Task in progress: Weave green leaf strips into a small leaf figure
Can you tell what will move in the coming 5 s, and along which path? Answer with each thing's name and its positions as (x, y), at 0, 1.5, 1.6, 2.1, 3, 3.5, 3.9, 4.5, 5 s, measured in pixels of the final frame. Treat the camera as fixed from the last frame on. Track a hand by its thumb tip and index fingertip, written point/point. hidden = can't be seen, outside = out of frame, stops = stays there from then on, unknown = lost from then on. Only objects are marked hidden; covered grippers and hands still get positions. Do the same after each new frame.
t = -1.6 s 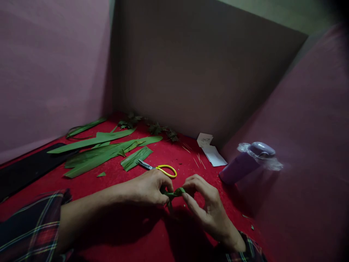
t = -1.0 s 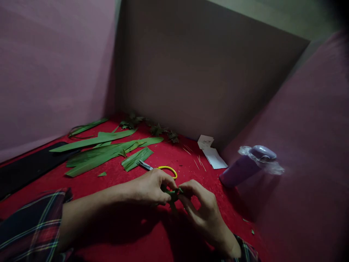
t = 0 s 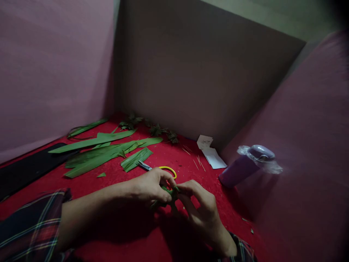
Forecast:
woven green leaf figure: (172, 195) (175, 187) (176, 189) (177, 195) (177, 197) (178, 197) (177, 197) (175, 192) (175, 197)
left hand: (172, 202)/(176, 190) (177, 193)/(178, 190) (178, 196)/(178, 192) (176, 203)/(177, 196) (177, 200)/(176, 191) (178, 202)/(177, 190) (178, 206)/(177, 201) (175, 196)/(175, 192) (173, 201)/(175, 195)
right hand: (180, 195)/(175, 191) (183, 194)/(181, 199) (186, 190)/(182, 191) (183, 188)/(180, 185) (186, 187)/(185, 186) (188, 189)/(183, 183) (185, 191)/(179, 183) (184, 186)/(182, 183) (183, 186)/(182, 185)

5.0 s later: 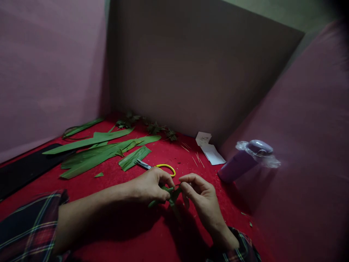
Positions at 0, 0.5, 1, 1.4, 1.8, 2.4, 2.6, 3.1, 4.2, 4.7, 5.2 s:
woven green leaf figure: (173, 194) (173, 195) (172, 195) (170, 191) (170, 188) (174, 182) (174, 180) (172, 173) (176, 179) (178, 194) (180, 199)
left hand: (172, 198)/(174, 192) (171, 198)/(175, 189) (167, 196)/(172, 192) (166, 194)/(175, 187) (168, 195)/(176, 187) (176, 186)/(177, 180) (175, 183)/(176, 177) (174, 175)/(174, 169) (177, 178)/(175, 176) (172, 193)/(175, 195) (169, 202)/(177, 202)
right hand: (181, 183)/(181, 182) (186, 178)/(186, 183) (183, 181)/(183, 186) (182, 183)/(178, 184) (184, 183)/(180, 182) (179, 181)/(177, 185) (176, 185)/(178, 192) (181, 185)/(179, 190) (182, 180)/(178, 190) (190, 196)/(183, 193) (199, 205)/(189, 202)

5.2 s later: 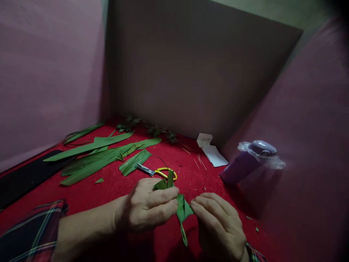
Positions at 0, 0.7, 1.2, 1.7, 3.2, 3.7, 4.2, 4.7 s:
woven green leaf figure: (181, 206) (183, 206) (182, 207) (181, 197) (178, 191) stops
left hand: (170, 209)/(178, 209) (175, 213)/(183, 210) (174, 214)/(185, 211) (179, 197)/(181, 199) (183, 194)/(176, 197) (183, 193)/(177, 197) (182, 186)/(177, 191) (181, 185)/(178, 189)
right hand: (201, 212)/(190, 208) (200, 214)/(191, 210) (198, 208)/(189, 207) (194, 199)/(187, 198) (184, 194)/(188, 207) (185, 193)/(188, 206) (185, 193)/(185, 200) (184, 191)/(184, 199)

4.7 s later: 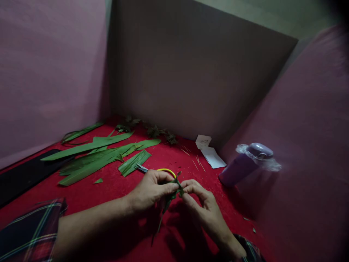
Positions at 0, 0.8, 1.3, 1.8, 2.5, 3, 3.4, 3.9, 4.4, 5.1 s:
woven green leaf figure: (179, 189) (179, 190) (180, 191) (180, 190) (180, 191) (182, 199) (184, 203) (184, 196) (182, 192) (182, 199)
left hand: (182, 185)/(178, 190) (182, 185)/(179, 191) (183, 188)/(178, 194) (182, 188)/(177, 194) (182, 190)/(179, 193) (180, 200)/(187, 198) (180, 203)/(188, 203) (182, 197)/(187, 197) (181, 194)/(183, 195) (183, 203)/(185, 211)
right hand: (184, 192)/(184, 200) (186, 192)/(187, 203) (184, 192)/(181, 198) (183, 194)/(180, 198) (184, 195)/(187, 204) (191, 200)/(186, 202) (192, 204)/(187, 203) (189, 201)/(187, 206) (187, 200)/(184, 204) (187, 197)/(187, 199)

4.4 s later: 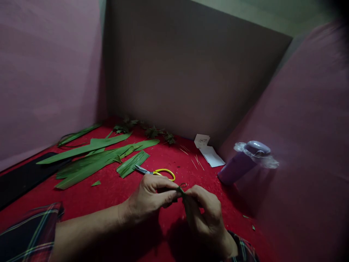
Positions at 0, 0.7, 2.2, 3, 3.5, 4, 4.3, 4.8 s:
left hand: (180, 194)/(182, 195) (182, 203)/(184, 211) (182, 199)/(180, 208) (178, 184)/(177, 190) (182, 187)/(180, 191) (180, 190)/(179, 194) (181, 191)/(178, 196) (180, 190)/(175, 195)
right hand: (186, 200)/(183, 204) (186, 197)/(185, 199) (188, 193)/(187, 194) (184, 195)/(184, 196) (185, 199)/(182, 199) (183, 196)/(181, 200) (181, 192)/(183, 201) (185, 190)/(180, 197)

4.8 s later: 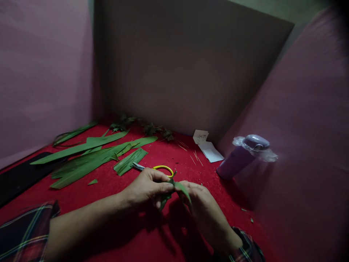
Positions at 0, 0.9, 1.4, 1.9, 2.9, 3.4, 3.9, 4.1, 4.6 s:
woven green leaf figure: (173, 187) (172, 189) (172, 189) (169, 191) (165, 196) (167, 200) (153, 211) (161, 209) (163, 214)
left hand: (177, 187)/(172, 192) (177, 187)/(172, 194) (177, 189)/(174, 195) (172, 190)/(170, 199) (171, 204)/(165, 208) (173, 209)/(165, 209) unknown
right hand: (181, 186)/(177, 194) (176, 189)/(178, 192) (176, 188)/(178, 194) (181, 195)/(176, 183) (172, 203)/(161, 203) (175, 196)/(168, 194) (167, 209)/(161, 213) (172, 231)/(167, 226) (170, 203)/(164, 200)

